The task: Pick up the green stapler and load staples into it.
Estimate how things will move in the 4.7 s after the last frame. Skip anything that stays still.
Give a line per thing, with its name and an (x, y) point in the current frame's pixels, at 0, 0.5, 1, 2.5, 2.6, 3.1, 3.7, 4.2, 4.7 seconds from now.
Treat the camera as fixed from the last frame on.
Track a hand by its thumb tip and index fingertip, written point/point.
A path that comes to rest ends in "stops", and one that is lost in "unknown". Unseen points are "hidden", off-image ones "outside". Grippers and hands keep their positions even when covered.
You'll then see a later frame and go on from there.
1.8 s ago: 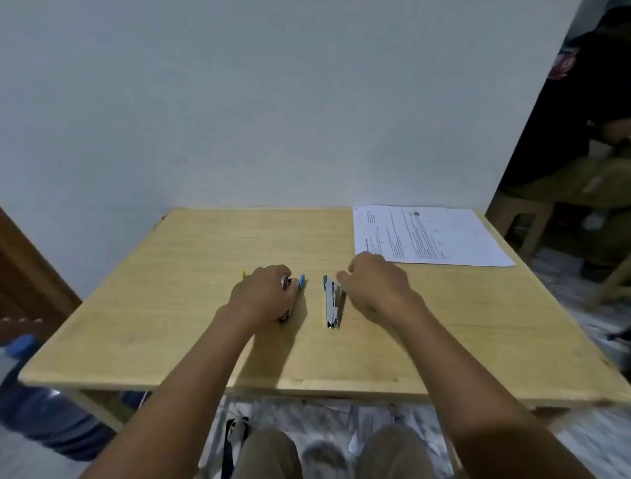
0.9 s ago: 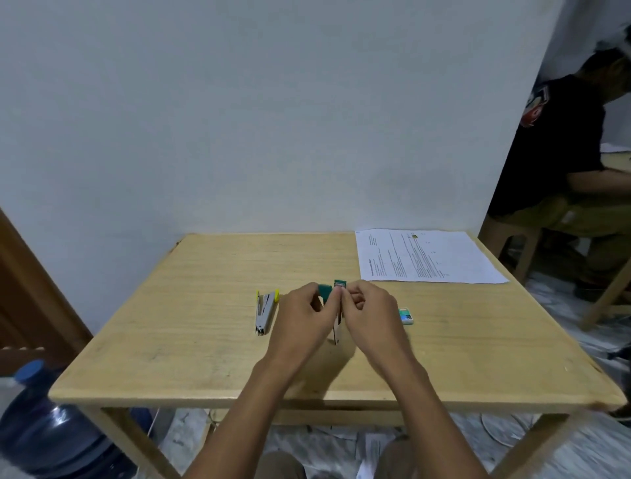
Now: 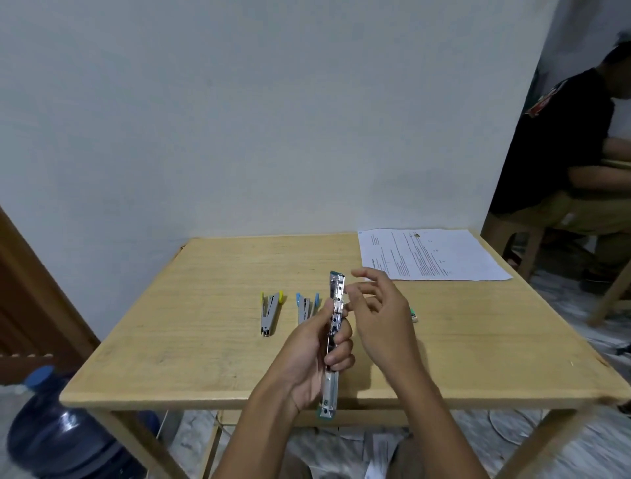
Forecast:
green stapler: (333, 342) (338, 348) (326, 345) (325, 351) (326, 352) (334, 310) (334, 296) (319, 321) (330, 326)
left hand: (336, 298)/(350, 312) (336, 300)/(359, 316) (318, 300)/(338, 312) (321, 303)/(339, 321) (322, 304)/(340, 322) (329, 311)/(338, 318) (330, 299)/(333, 311) (315, 317)/(323, 339) (327, 321)/(318, 337)
right hand: (350, 285)/(350, 274) (341, 297)/(340, 297) (336, 324)/(337, 324) (349, 302)/(327, 305) (350, 304)/(328, 305) (355, 305)/(328, 299) (348, 308)/(330, 295) (362, 300)/(345, 292) (378, 296)/(366, 283)

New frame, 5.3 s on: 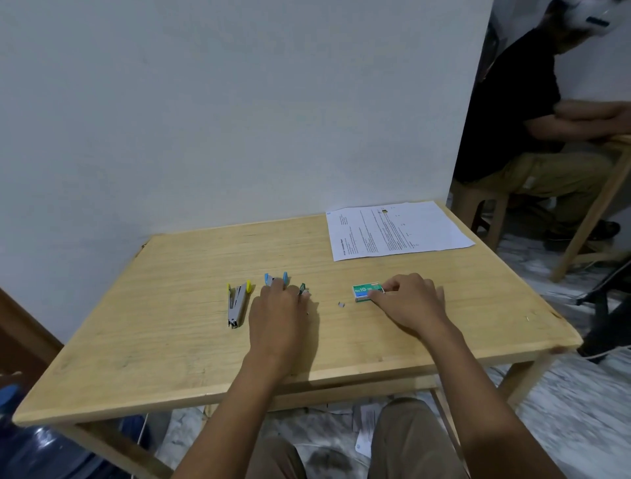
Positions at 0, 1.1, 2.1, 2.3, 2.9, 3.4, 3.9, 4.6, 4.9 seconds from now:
left hand: (303, 288)/(296, 295) (357, 296)/(353, 291) (353, 297)/(351, 290) (354, 297)/(351, 290) (354, 296)/(353, 290) (353, 297)/(350, 295) (353, 297)/(352, 290) stops
right hand: (370, 287)/(380, 288) (377, 293)/(373, 278) (353, 289)/(356, 295) (353, 289)/(355, 294) (351, 292)/(353, 297) (349, 288)/(341, 298) (353, 292)/(352, 292) stops

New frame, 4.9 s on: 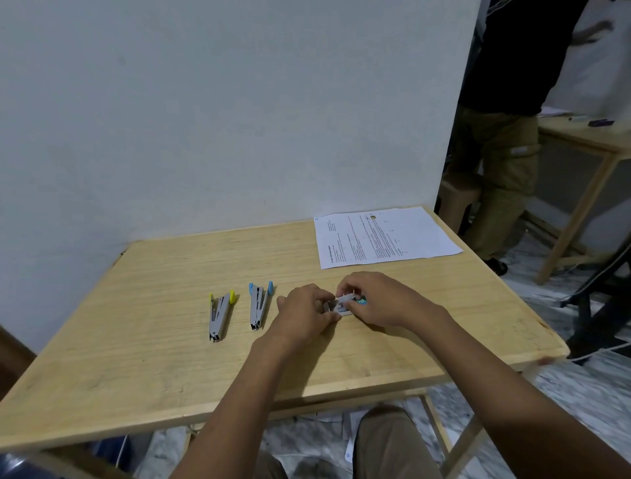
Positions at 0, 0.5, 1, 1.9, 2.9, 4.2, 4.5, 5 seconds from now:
green stapler: hidden hidden (290, 303) (287, 301) (271, 352) (271, 360) (271, 361) (274, 365)
green and blue staple box: (348, 305) (349, 304) (365, 302) stops
strip of staples: (345, 297) (343, 300) (333, 301) (312, 303) (276, 305) (271, 318) hidden hidden
left hand: (340, 307)/(336, 297) (340, 306)/(335, 294) (311, 297)/(301, 283) (284, 305)/(274, 312) (277, 325)/(281, 298) (274, 337)/(280, 310) (274, 336)/(279, 313) (275, 345)/(279, 317)
right hand: (344, 304)/(337, 297) (339, 304)/(344, 301) (346, 290)/(349, 288) (311, 310)/(310, 301) (276, 309)/(274, 302) (275, 319)/(272, 311) (287, 327)/(274, 327) (286, 334)/(271, 330)

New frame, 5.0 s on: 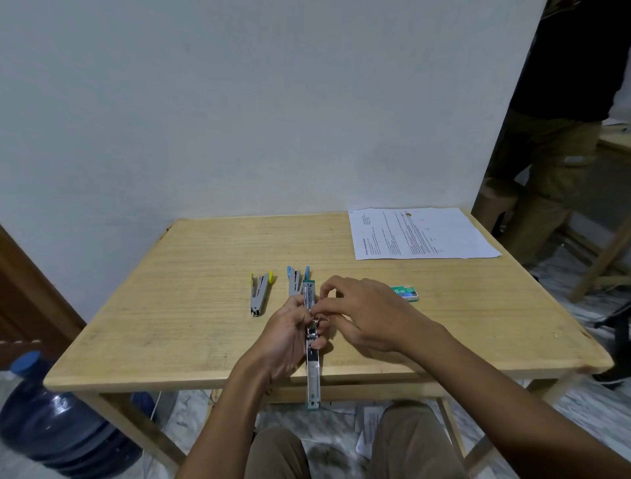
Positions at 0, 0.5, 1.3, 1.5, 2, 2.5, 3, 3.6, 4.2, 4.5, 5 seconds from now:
left hand: (313, 324)/(318, 299) (310, 325)/(318, 300) (313, 319)/(314, 302) (313, 319)/(316, 300) (316, 311)/(319, 297) (314, 306)/(321, 299) (315, 310)/(321, 299) (314, 310)/(320, 298) (314, 305)/(319, 301) stops
right hand: (326, 315)/(311, 310) (325, 314)/(313, 307) (316, 322)/(313, 314) (315, 317)/(313, 311) (314, 310)/(316, 309) (316, 312)/(321, 309) (313, 315)/(319, 302) (316, 314)/(320, 294) (320, 306)/(321, 303) (318, 308)/(319, 308) (317, 311)/(317, 311)

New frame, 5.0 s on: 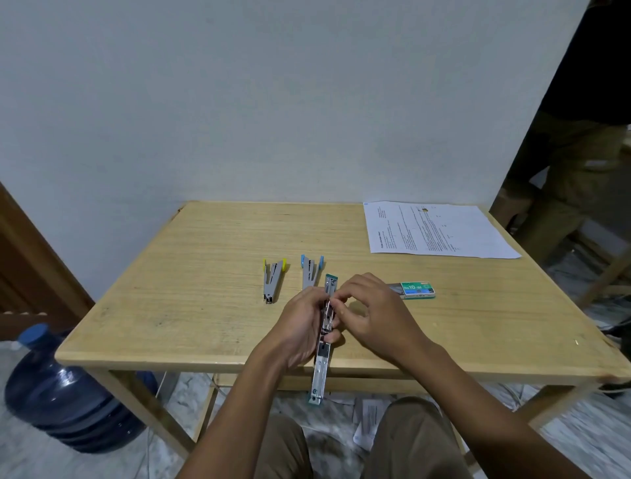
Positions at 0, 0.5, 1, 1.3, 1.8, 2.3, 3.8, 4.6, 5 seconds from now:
left hand: (329, 295)/(334, 295) (340, 295)/(350, 305) (341, 297)/(351, 301) (340, 293)/(344, 297) stops
right hand: (333, 302)/(333, 303) (341, 309)/(340, 307) (341, 310)/(337, 310) (347, 307)/(340, 295) (347, 307)/(330, 287) (350, 302)/(338, 300) (338, 306)/(338, 306) (337, 300)/(332, 299) (338, 305)/(333, 302)

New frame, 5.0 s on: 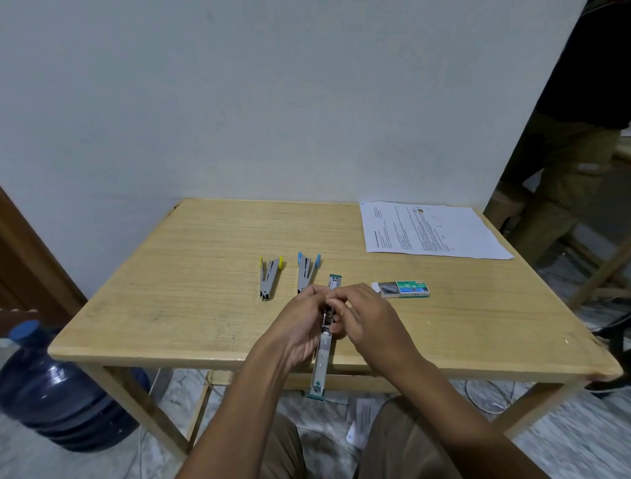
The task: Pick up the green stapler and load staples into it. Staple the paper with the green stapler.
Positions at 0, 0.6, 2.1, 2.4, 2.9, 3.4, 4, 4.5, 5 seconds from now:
green stapler: (326, 334) (327, 334) (327, 337) (326, 338) (328, 336) (334, 319) (348, 287) (353, 298) (434, 289)
left hand: (331, 297)/(337, 292) (330, 297)/(335, 295) (332, 282)/(340, 292) (330, 287)/(341, 294) (329, 289)/(342, 296) (323, 270)/(338, 280) (343, 266)/(349, 275) (340, 278)/(362, 285) (372, 229)/(362, 240)
right hand: (334, 303)/(329, 299) (335, 303)/(334, 303) (334, 298)/(331, 301) (331, 300)/(329, 300) (344, 302)/(336, 294) (334, 327)/(334, 307) (361, 266)/(362, 243) (367, 264)/(349, 273) (440, 248)/(415, 268)

